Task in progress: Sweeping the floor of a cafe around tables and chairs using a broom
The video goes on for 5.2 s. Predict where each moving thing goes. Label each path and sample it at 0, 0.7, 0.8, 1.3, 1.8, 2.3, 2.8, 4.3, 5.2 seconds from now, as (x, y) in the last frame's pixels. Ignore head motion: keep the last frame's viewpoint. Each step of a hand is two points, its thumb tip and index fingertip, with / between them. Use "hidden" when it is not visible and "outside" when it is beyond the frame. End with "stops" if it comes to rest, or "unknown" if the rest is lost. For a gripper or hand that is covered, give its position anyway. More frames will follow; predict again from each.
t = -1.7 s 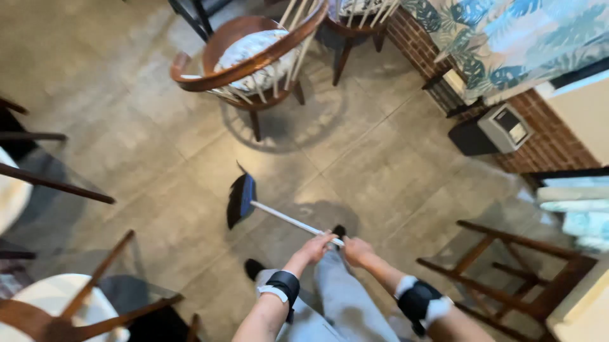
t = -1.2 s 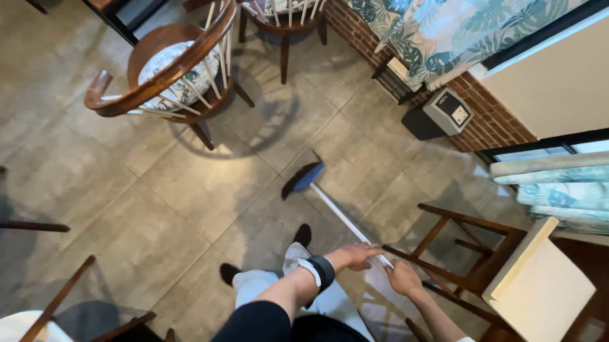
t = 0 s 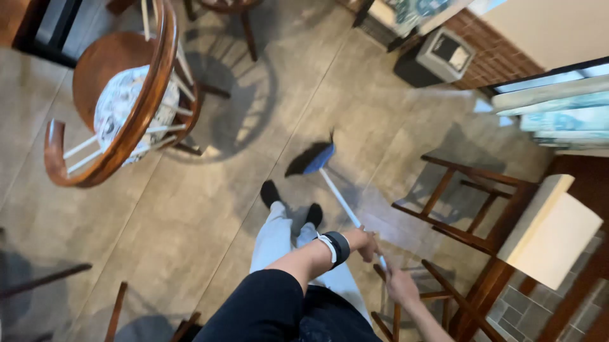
blue broom with white handle: (340, 198) (330, 63) (326, 37) (370, 48) (388, 26) outside (400, 68) (441, 185) (504, 127)
left hand: (365, 260)/(382, 254) (340, 141)/(360, 121) (347, 114)/(362, 89) (373, 122)/(392, 111) (394, 65)/(406, 63) outside outside (388, 36)/(387, 34) outside
right hand: (386, 268)/(384, 254) (369, 127)/(365, 116) (366, 101)/(361, 88) (403, 112)/(400, 105) (401, 107)/(403, 98) (373, 46)/(371, 41) (381, 125)/(385, 122) (408, 244)/(414, 240) (475, 172)/(472, 170)

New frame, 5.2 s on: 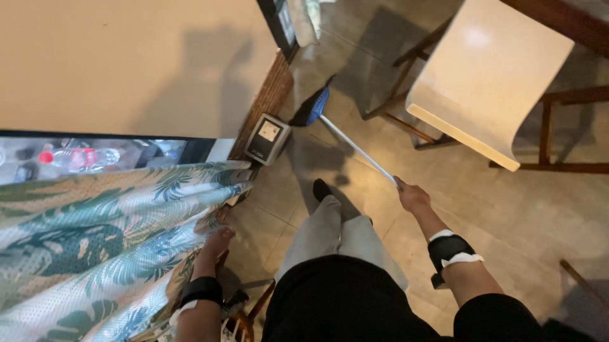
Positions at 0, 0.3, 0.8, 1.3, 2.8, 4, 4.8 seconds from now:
blue broom with white handle: (347, 141) (389, 183) (381, 178) (423, 196) (568, 318) (434, 262) (419, 271)
left hand: (234, 231)/(233, 227) (244, 205)/(243, 208) (263, 211)/(263, 214) (281, 236)/(278, 236) (584, 188)/(573, 181) outside outside
right hand: (397, 188)/(394, 178) (437, 245)/(434, 232) (437, 236)/(432, 223) (466, 244)/(460, 233) outside (425, 242)/(415, 240) (412, 230)/(402, 229)

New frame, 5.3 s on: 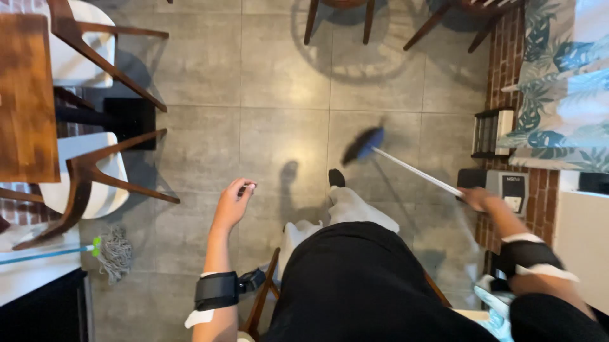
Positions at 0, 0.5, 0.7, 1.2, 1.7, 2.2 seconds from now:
blue broom with white handle: (406, 166) (462, 197) (416, 165) (244, 167) (70, 289) outside
left hand: (251, 185)/(253, 184) (261, 167)/(262, 166) (238, 180)/(239, 178) (137, 242)/(140, 239) (75, 326)/(79, 321) outside
right hand: (454, 193)/(449, 185) (470, 172)/(467, 171) (444, 144)/(445, 145) (282, 143)/(271, 138) (74, 268)/(83, 264) outside

